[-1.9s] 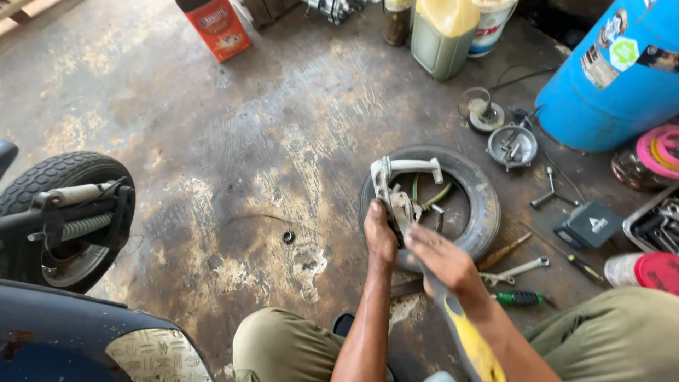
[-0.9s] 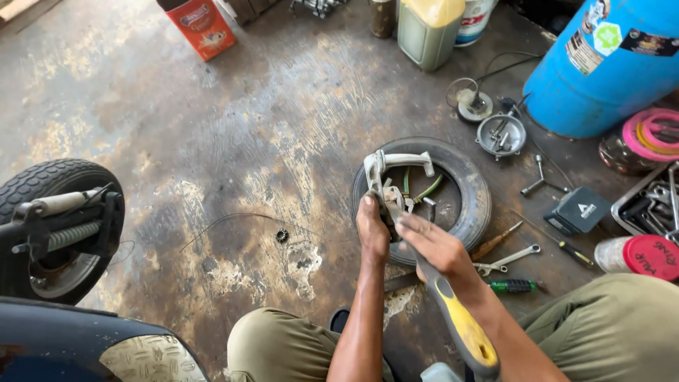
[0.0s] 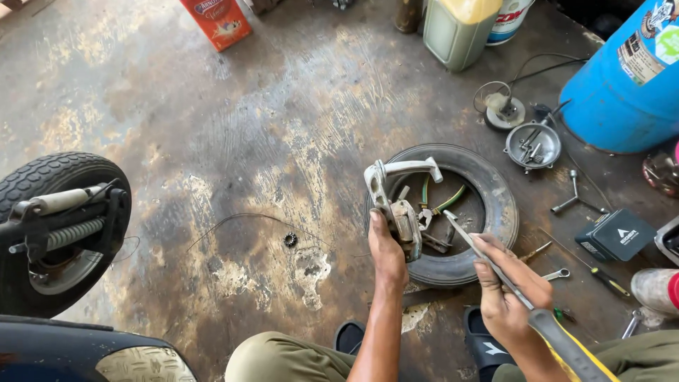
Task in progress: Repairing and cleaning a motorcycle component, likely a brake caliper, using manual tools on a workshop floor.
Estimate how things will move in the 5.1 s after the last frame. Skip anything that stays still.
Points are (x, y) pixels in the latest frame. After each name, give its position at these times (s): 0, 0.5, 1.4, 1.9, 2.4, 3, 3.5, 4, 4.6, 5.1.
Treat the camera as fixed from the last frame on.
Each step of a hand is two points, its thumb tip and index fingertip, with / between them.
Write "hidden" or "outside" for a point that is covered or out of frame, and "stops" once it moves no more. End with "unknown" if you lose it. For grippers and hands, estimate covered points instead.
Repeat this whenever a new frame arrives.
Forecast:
silver brake pedal assembly with cable: (393, 202) (389, 199) (395, 199) (402, 206) (394, 208) (403, 212) (396, 215) (415, 209) (412, 205) (399, 198)
metal file with yellow and grey handle: (526, 303) (516, 304) (532, 324) (532, 325) (552, 322) (575, 326) (564, 330) (526, 341) (564, 334) (506, 259)
left hand: (374, 216)/(400, 201) (370, 215)/(389, 196) (386, 207)/(388, 204) (385, 217)/(407, 211) (372, 221)/(403, 204) (384, 236)/(400, 194) (370, 222)/(414, 197) (398, 223)/(429, 204) (397, 216)/(429, 206) (382, 204)/(409, 201)
right hand: (474, 263)/(478, 242) (468, 267)/(468, 242) (475, 273)/(475, 250) (472, 277)/(470, 256) (486, 272)/(481, 246) (505, 269)/(495, 247) (490, 273)/(488, 246) (470, 279)/(467, 253) (496, 270)/(489, 256) (483, 244)/(479, 248)

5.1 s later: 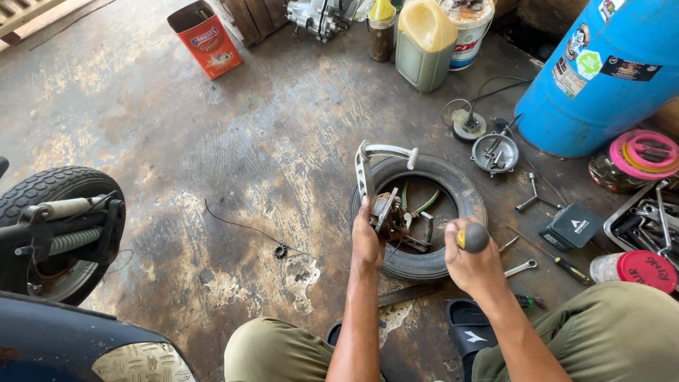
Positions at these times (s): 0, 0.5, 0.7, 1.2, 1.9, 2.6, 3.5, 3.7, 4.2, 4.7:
silver brake pedal assembly with cable: (378, 193) (376, 193) (373, 191) (369, 192) (365, 188) (360, 190) (355, 192) stops
metal file with yellow and grey handle: (470, 238) (471, 231) (475, 226) (464, 216) (435, 241) (431, 257) (413, 256) (411, 257) (406, 257) (408, 268)
left hand: (363, 198)/(387, 196) (360, 196)/(385, 193) (356, 196)/(383, 192) (352, 196)/(381, 191) (350, 196)/(375, 185) (358, 197)/(371, 187) (366, 197)/(362, 192) (368, 198)/(359, 191) (368, 201)/(366, 194) (364, 203)/(365, 192)
right hand: (449, 225)/(448, 231) (436, 226)/(429, 230) (439, 228)/(442, 240) (432, 228)/(424, 223) (445, 224)/(448, 202) (425, 260)/(420, 221) (409, 265)/(408, 229) (405, 268)/(400, 232) (400, 267)/(395, 229) (400, 277)/(395, 234)

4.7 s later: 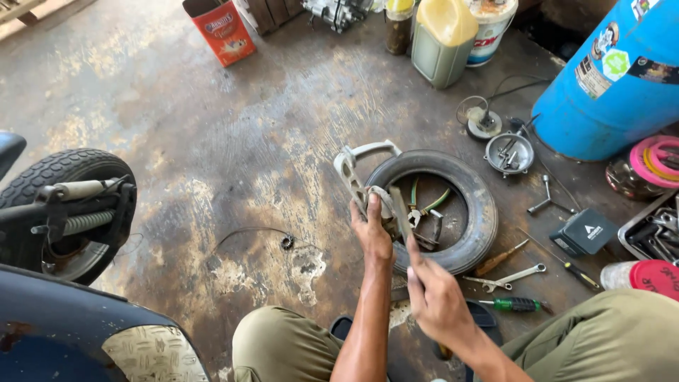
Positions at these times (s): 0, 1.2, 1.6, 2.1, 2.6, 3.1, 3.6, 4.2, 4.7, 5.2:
silver brake pedal assembly with cable: (366, 189) (373, 194) (384, 190) (391, 196) (402, 190) (391, 195) (410, 199) (427, 189) (422, 185) (427, 189)
metal file with yellow and grey handle: (418, 265) (430, 258) (430, 260) (458, 249) (535, 233) (494, 191) (475, 195) (488, 189) (488, 193) (495, 192)
left hand: (376, 199)/(376, 188) (376, 204)/(385, 193) (387, 213)/(385, 182) (395, 218)/(379, 180) (418, 212)/(376, 177) (378, 209)/(394, 177) (401, 211)/(413, 195) (419, 211)/(423, 213) (411, 207)/(403, 201) (411, 205)/(410, 208)
right hand: (409, 274)/(406, 231) (424, 265)/(413, 228) (425, 273)/(412, 232) (453, 263)/(457, 214) (531, 248)/(534, 229) (459, 196)/(482, 183) (451, 195)/(459, 189) (459, 187)/(471, 183) (458, 192)/(472, 188) (463, 186)/(476, 188)

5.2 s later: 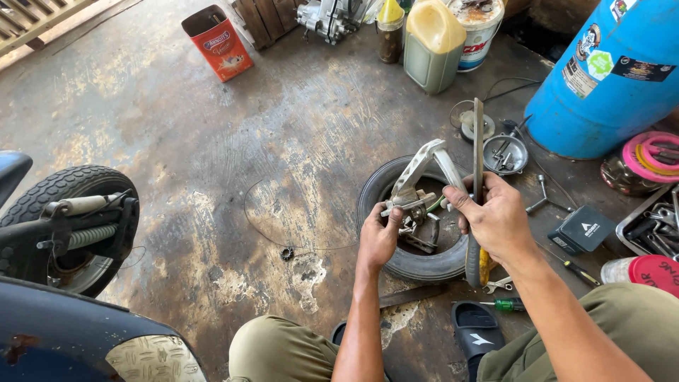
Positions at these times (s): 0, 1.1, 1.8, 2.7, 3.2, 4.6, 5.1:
silver brake pedal assembly with cable: (414, 191) (393, 204) (389, 220) (387, 216) (390, 209) (365, 205) (358, 207)
metal file with yellow and grey handle: (477, 191) (450, 225) (445, 229) (448, 223) (455, 217) (440, 237) (437, 243)
left hand: (400, 208)/(401, 210) (360, 201)/(370, 184) (366, 199)/(363, 200) (351, 199)/(351, 196) (367, 204)/(365, 202) (353, 202)/(339, 195) (346, 204)/(316, 218)
right hand: (447, 187)/(460, 188) (423, 242)/(430, 225) (424, 233)/(428, 234) (421, 229)/(438, 229) (427, 223)/(446, 223) (425, 237)/(428, 219) (420, 242)/(421, 223)

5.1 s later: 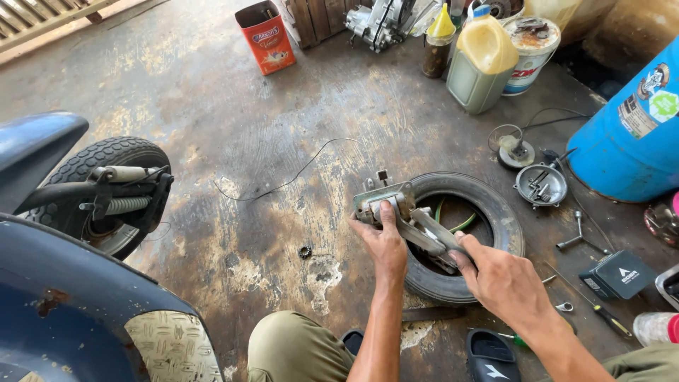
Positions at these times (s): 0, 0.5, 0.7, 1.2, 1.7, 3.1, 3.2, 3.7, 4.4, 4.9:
metal file with yellow and grey handle: (477, 260) (480, 260) (479, 260) (480, 262) (478, 257) (473, 248) (476, 250) (480, 248) (489, 233) (487, 232)
left hand: (388, 208)/(350, 217) (383, 206)/(369, 202) (384, 207)/(374, 203) (383, 209)/(373, 207) (380, 206)/(366, 205) (395, 197)/(366, 199) (392, 198)/(366, 199) (391, 201)/(365, 200) (391, 194)/(370, 195) (396, 195)/(375, 195)
right hand: (460, 256)/(463, 238) (463, 252)/(467, 236) (463, 253)/(464, 234) (462, 254)/(465, 232) (457, 249)/(463, 230) (459, 238)/(460, 233) (462, 243)/(461, 234) (467, 241)/(471, 241) (472, 240)/(480, 210) (479, 242)/(479, 210)

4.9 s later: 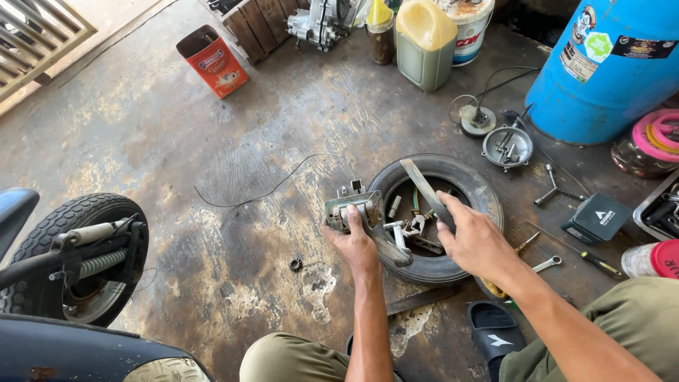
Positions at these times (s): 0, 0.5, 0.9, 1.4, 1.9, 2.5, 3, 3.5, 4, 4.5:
silver brake pedal assembly with cable: (367, 219) (369, 221) (363, 220) (356, 219) (347, 219) stops
metal file with yellow and grey handle: (448, 219) (448, 220) (438, 229) (443, 241) (424, 247) (424, 252) (424, 252) (426, 251) (424, 250) (442, 224)
left hand: (354, 201)/(337, 205) (352, 211)/(335, 210) (343, 209)/(332, 208) (338, 209)/(326, 211) (332, 213)/(310, 237) (330, 215)/(308, 231) (330, 216)/(309, 239) (331, 215)/(310, 237) (332, 212)/(311, 236) (330, 213)/(325, 216)
right hand: (441, 230)/(437, 198) (443, 227)/(446, 209) (431, 236)/(422, 208) (443, 247)/(427, 222) (420, 255)/(413, 224) (419, 258)/(412, 228) (419, 261)/(411, 233) (418, 258)/(413, 229) (418, 257)/(412, 227) (441, 235)/(434, 201)

